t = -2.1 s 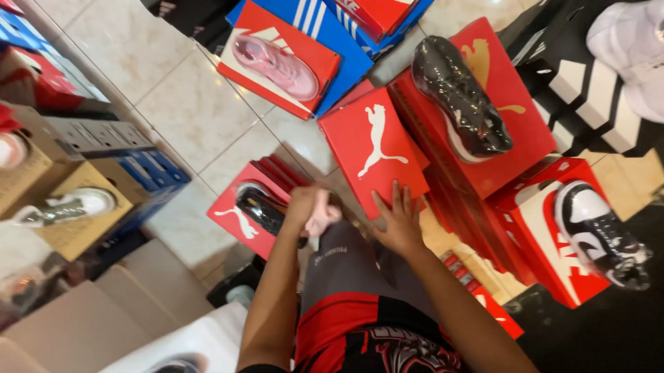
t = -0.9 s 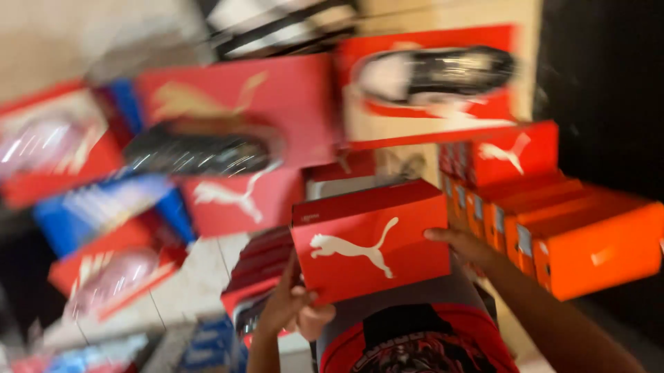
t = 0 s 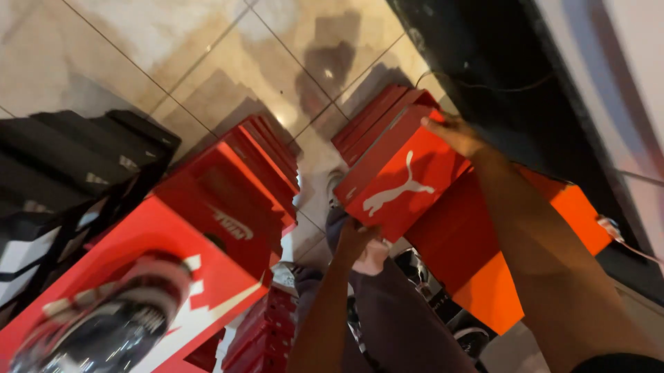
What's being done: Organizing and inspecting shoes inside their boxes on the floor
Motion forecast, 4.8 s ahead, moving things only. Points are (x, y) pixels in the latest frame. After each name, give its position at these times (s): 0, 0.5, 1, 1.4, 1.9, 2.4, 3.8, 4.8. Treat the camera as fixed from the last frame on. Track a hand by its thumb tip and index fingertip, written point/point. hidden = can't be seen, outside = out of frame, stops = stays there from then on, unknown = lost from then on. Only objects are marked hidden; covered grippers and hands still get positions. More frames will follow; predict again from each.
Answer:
red Puma shoebox: (403, 178) (416, 161) stops
red Puma shoebox: (225, 279) (225, 279) (225, 279) (225, 279) (225, 279) (225, 279) (239, 275) outside
pink cleaning cloth: (371, 256) (382, 229) (358, 244) (280, 325) (250, 340) (298, 247) (277, 239) outside
left hand: (382, 229)/(371, 214) (395, 192)/(386, 185) (365, 214)/(349, 202) (254, 318)/(275, 324) outside/(233, 356) (270, 287)/(268, 285) (254, 262)/(250, 263) outside
right hand: (418, 120)/(430, 116) (436, 111)/(446, 112) (409, 137)/(411, 130) (290, 327)/(270, 284) (260, 327)/(261, 318) (290, 252)/(297, 234) (276, 242)/(275, 237) outside/(185, 369)

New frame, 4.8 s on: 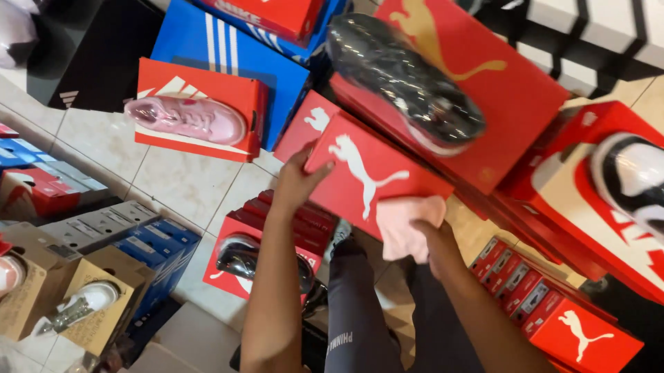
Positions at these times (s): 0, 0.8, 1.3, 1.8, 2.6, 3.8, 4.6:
red Puma shoebox: (376, 178) (335, 136) (322, 166) (319, 182) (338, 173) (345, 177) (352, 174)
pink cleaning cloth: (408, 225) (358, 163) (337, 117) (327, 111) (379, 176) (412, 206) (390, 286)
left hand: (340, 171)/(320, 151) (311, 162)/(285, 166) (307, 158)/(280, 164) (303, 163)/(271, 171) (303, 160)/(280, 160) (303, 162)/(283, 162) (309, 209)/(289, 197)
right hand: (412, 223)/(428, 213) (341, 201)/(329, 176) (301, 152)/(295, 137) (309, 149)/(306, 137) (360, 198)/(348, 167) (401, 203)/(410, 177) (399, 292)/(392, 273)

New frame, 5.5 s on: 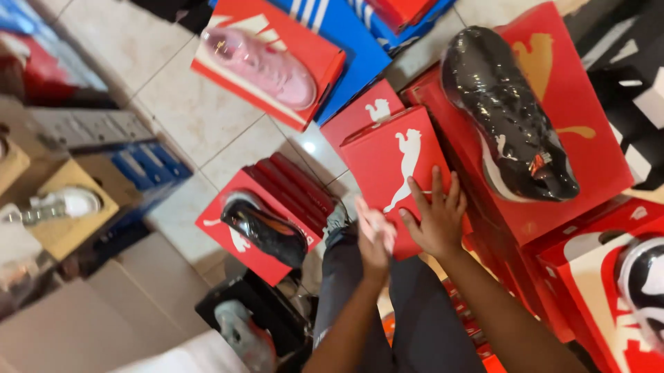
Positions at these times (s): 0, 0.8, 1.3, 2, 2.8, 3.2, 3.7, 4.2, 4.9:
red Puma shoebox: (403, 178) (388, 201) (399, 194) (394, 204) (392, 188) (407, 225) outside outside outside
pink cleaning cloth: (375, 225) (433, 196) (468, 213) (347, 253) (318, 215) (316, 259) outside outside outside
left hand: (377, 223)/(351, 197) (437, 207)/(417, 164) (470, 219)/(475, 198) (331, 254)/(345, 251) (329, 184)/(325, 167) (337, 248)/(326, 211) outside outside outside/(498, 363)
right hand: (401, 211)/(407, 179) (482, 284)/(492, 216) (515, 276)/(518, 207) (426, 284)/(424, 237) (420, 227)/(475, 216) (454, 260)/(444, 246) outside outside outside

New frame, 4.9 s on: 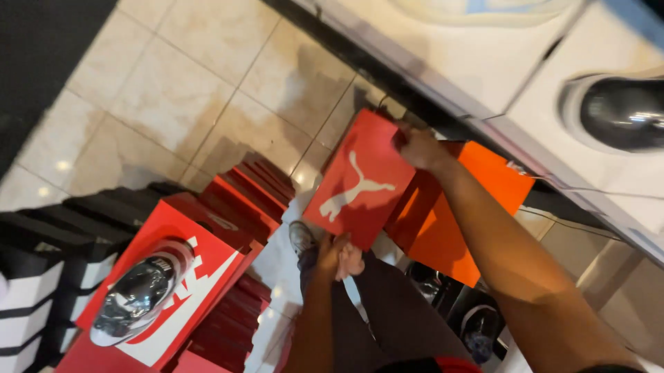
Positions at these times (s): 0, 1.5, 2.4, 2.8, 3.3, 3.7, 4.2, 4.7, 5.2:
red Puma shoebox: (360, 181) (378, 167) stops
red Puma shoebox: outside outside (212, 363) (207, 372) (216, 360) outside (206, 361) (214, 368) (207, 367)
pink cleaning cloth: (350, 261) (315, 345) outside outside outside outside outside (171, 372) (233, 364)
left hand: (351, 233)/(345, 226) (289, 348)/(295, 327) outside outside outside/(236, 369) outside (237, 361)/(238, 365) outside outside
right hand: (398, 147)/(399, 129) (334, 348)/(313, 312) outside outside outside outside outside outside/(179, 361) (255, 364)/outside

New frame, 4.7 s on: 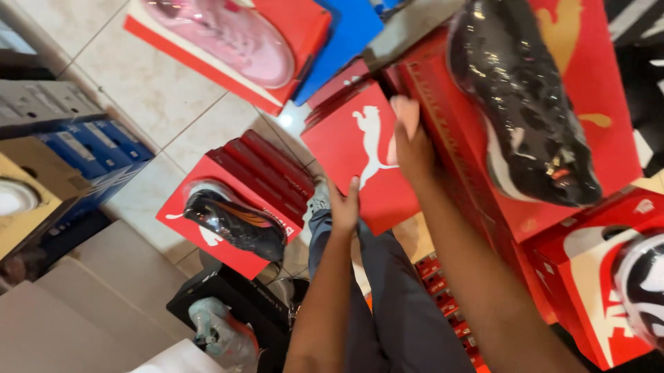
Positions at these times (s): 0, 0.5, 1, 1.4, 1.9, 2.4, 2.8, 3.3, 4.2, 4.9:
red Puma shoebox: (368, 157) (379, 152) (378, 161) (377, 153) (371, 155) (371, 155) (371, 155) (371, 155) (356, 157) (385, 159)
pink cleaning cloth: (405, 122) (391, 210) (367, 161) (313, 130) (370, 242) (422, 247) (420, 215) (440, 214) (382, 93) (389, 193)
left hand: (359, 180)/(332, 166) (362, 181)/(329, 166) (361, 184)/(328, 165) (324, 134)/(295, 121) (358, 227)/(359, 214) (403, 245)/(404, 235) (400, 186)/(402, 157) (401, 187)/(401, 159) (340, 179)/(315, 162) (350, 176)/(331, 166)
right hand: (398, 128)/(406, 128) (380, 234)/(375, 208) (361, 184)/(370, 160) (381, 178)/(390, 150) (382, 180)/(394, 151) (419, 249)/(426, 243) (415, 213)/(411, 203) (452, 202)/(444, 204) (380, 102)/(374, 111) (375, 210)/(365, 193)

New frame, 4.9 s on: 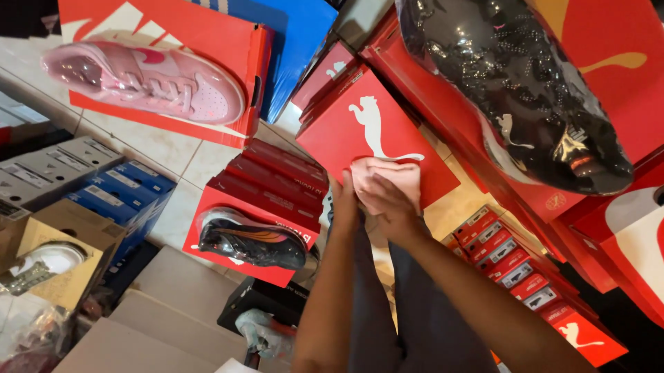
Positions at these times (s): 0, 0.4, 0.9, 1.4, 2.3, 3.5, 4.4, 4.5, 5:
red Puma shoebox: (377, 145) (374, 143) (364, 146) (366, 148) (358, 164) (371, 159) (365, 151) (353, 160) (379, 160)
pink cleaning cloth: (388, 182) (345, 101) (326, 206) (338, 192) (361, 129) (442, 155) (312, 220) (281, 193) (312, 187)
left hand: (345, 170)/(326, 162) (364, 194)/(344, 180) (308, 195)/(313, 191) (342, 182)/(319, 166) (385, 154)/(351, 130) (441, 159)/(419, 129) (328, 190)/(313, 184) (336, 152)/(300, 131) (336, 163)/(322, 133)
right hand: (378, 203)/(361, 189) (336, 136)/(324, 114) (357, 212)/(347, 186) (369, 209)/(359, 168) (475, 227)/(473, 185) (480, 218)/(481, 185) (386, 222)/(391, 193) (407, 208)/(442, 188) (426, 194)/(417, 187)

